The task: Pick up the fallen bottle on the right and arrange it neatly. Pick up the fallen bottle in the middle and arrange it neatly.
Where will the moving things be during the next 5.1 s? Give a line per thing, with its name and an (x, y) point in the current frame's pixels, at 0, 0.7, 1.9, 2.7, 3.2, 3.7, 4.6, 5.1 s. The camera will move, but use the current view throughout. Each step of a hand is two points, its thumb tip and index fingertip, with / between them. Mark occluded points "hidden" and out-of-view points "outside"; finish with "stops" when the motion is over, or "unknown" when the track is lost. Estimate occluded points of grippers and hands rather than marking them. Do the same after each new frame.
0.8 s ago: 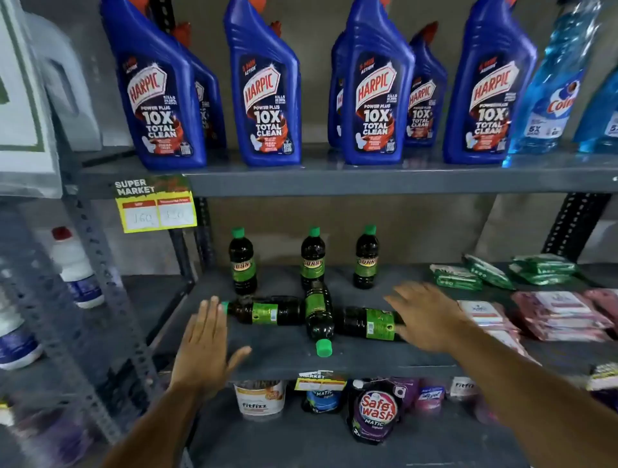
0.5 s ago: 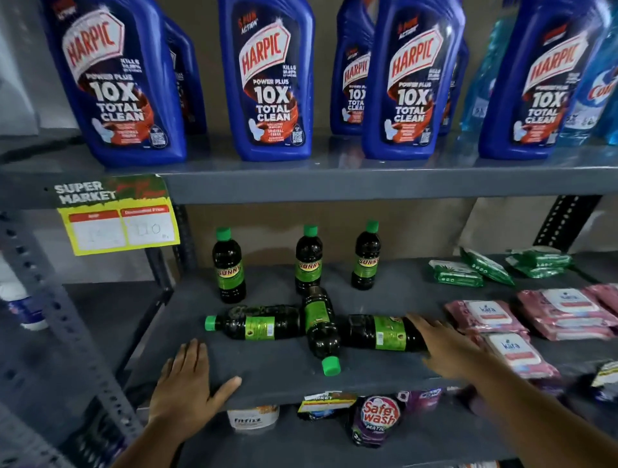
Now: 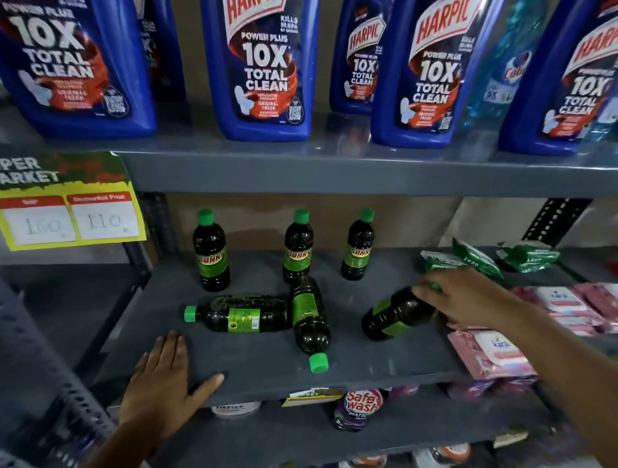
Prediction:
dark Sunny bottle with green cap: (401, 312) (378, 286) (374, 280) stops
dark Sunny bottle with green cap: (309, 321) (309, 321) (313, 312) (323, 281) (311, 283) stops
dark Sunny bottle with green cap: (240, 315) (240, 315) (240, 315) (240, 315) (240, 315) (240, 315) (221, 290) (222, 289)
right hand: (413, 290)/(426, 296) (375, 307)/(385, 266) (314, 355)/(315, 329) (306, 299)/(332, 264) (299, 318)/(317, 284) (286, 333)/(309, 305) (207, 314)/(227, 269) (208, 324)/(223, 287)

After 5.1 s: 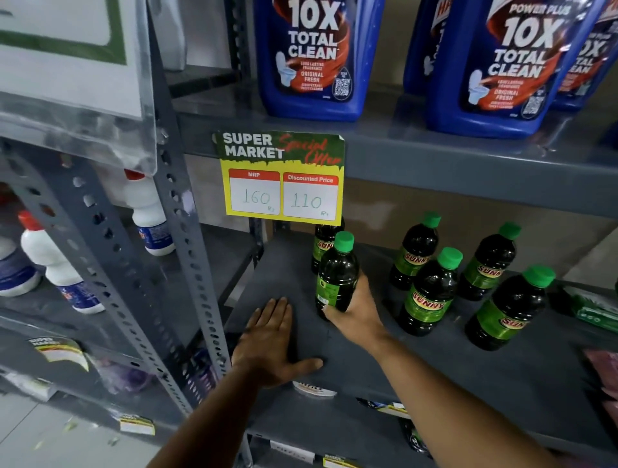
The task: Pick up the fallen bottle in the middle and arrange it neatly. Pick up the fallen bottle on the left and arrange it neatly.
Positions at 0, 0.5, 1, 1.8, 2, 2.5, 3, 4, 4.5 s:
dark Sunny bottle with green cap: (509, 310) (509, 310) (509, 310) (509, 310) (509, 310) (509, 310) (509, 310) (507, 307) (527, 344)
dark Sunny bottle with green cap: (431, 293) (431, 293) (431, 293) (431, 293) (431, 293) (431, 293) (428, 295) (425, 341) (425, 341)
dark Sunny bottle with green cap: (337, 277) (330, 281) (317, 279) (315, 299) (308, 316) stops
left hand: (319, 359)/(288, 298) (319, 360)/(288, 299) (321, 360)/(287, 297) (309, 381)/(283, 294) (308, 382)/(284, 295) (310, 385)/(286, 294) stops
right hand: (320, 307)/(338, 275) (312, 314)/(332, 280) (308, 316)/(329, 275) (303, 337)/(317, 301) (296, 353)/(315, 314) (385, 335)/(429, 315) (406, 325)/(427, 295) (479, 335)/(518, 302) (488, 371)/(518, 345)

